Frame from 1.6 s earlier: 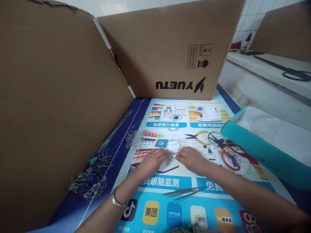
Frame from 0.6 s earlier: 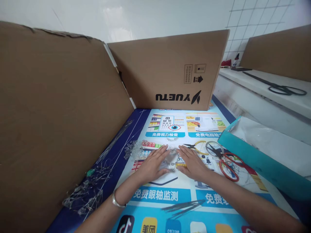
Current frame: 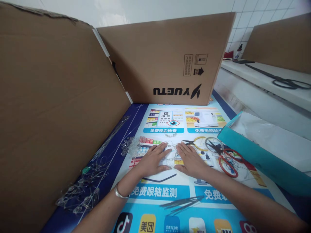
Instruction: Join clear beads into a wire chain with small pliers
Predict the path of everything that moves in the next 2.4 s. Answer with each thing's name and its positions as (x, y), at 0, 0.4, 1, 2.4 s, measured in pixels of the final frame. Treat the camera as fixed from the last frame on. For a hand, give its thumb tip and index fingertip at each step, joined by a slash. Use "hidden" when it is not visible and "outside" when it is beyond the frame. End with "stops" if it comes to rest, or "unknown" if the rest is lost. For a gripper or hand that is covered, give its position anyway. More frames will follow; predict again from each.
beaded wire bracelet: (173, 155) (173, 155) (169, 153) (179, 140)
beaded wire bracelet: (171, 133) (171, 133) (171, 133) (173, 126)
left hand: (169, 169)/(172, 150) (169, 169)/(172, 151) (162, 161)/(167, 151) (171, 134)/(174, 128)
right hand: (176, 167)/(177, 147) (178, 165)/(177, 149) (182, 145)/(178, 140) (189, 141)/(184, 138)

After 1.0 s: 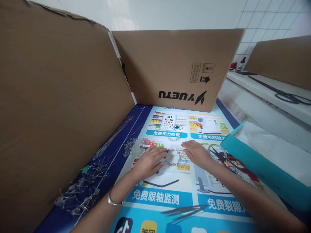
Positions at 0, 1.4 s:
beaded wire bracelet: (173, 157) (184, 145)
beaded wire bracelet: (174, 137) (176, 130)
left hand: (166, 165)/(171, 155) (174, 138)/(177, 133)
right hand: (186, 150)/(181, 145) (194, 146)/(189, 143)

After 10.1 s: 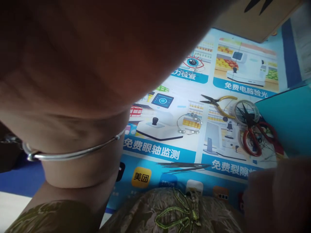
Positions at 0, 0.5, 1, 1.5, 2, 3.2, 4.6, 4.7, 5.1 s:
beaded wire bracelet: (189, 124) (189, 124) (189, 124) (189, 124) (186, 125) (185, 110) (188, 103) stops
bundle of straight wires: (184, 167) (184, 167) (184, 167) (184, 167) (184, 167) (193, 161) (183, 135) (183, 135) (180, 135)

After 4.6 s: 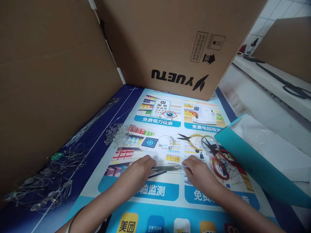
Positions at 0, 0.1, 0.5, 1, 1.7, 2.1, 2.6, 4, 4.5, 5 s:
beaded wire bracelet: (167, 142) (167, 142) (167, 142) (167, 142) (167, 142) (167, 142) (173, 142) (172, 140) stops
left hand: (150, 169)/(155, 168) (152, 170)/(157, 169) (153, 165)/(156, 166) (155, 164)/(159, 163) (160, 170)/(161, 171) (167, 161)/(169, 161) (166, 149)/(167, 152) (167, 144)/(167, 145) (164, 145)/(167, 145) (165, 139)/(169, 141)
right hand: (187, 167)/(183, 167) (185, 168)/(181, 169) (183, 167)/(179, 167) (183, 167)/(180, 166) (197, 167)/(194, 168) (189, 164)/(186, 164) (185, 152)/(183, 153) (181, 142)/(179, 144) (180, 143)/(176, 144) (176, 141)/(173, 141)

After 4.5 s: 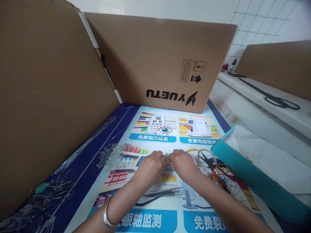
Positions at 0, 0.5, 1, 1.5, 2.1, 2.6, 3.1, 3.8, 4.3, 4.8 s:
beaded wire bracelet: (167, 158) (165, 159) (165, 160) (166, 160) (163, 160) (165, 154) (165, 150) (165, 150) (165, 150) (167, 152)
left hand: (159, 163)/(162, 163) (159, 157)/(163, 158) (165, 158)/(165, 156) (167, 157)/(166, 158) (162, 159)/(162, 158) (159, 170)/(162, 172) (155, 167)/(155, 167) (153, 165)/(151, 171) (163, 176)/(161, 182) (161, 156)/(160, 159)
right hand: (175, 159)/(172, 161) (171, 159)/(168, 158) (169, 156)/(168, 157) (169, 156)/(169, 157) (170, 155)/(168, 158) (170, 159)/(171, 163) (176, 166)/(175, 169) (178, 189)/(176, 191) (179, 179)/(178, 181) (174, 155)/(175, 159)

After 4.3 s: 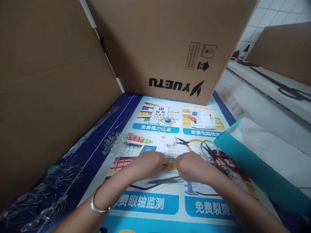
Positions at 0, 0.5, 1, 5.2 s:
left hand: (166, 164)/(164, 170) (164, 146)/(164, 148) (165, 146)/(166, 147) unknown
right hand: (182, 168)/(181, 170) (177, 146)/(178, 149) (181, 147)/(179, 148) (175, 157)/(175, 160)

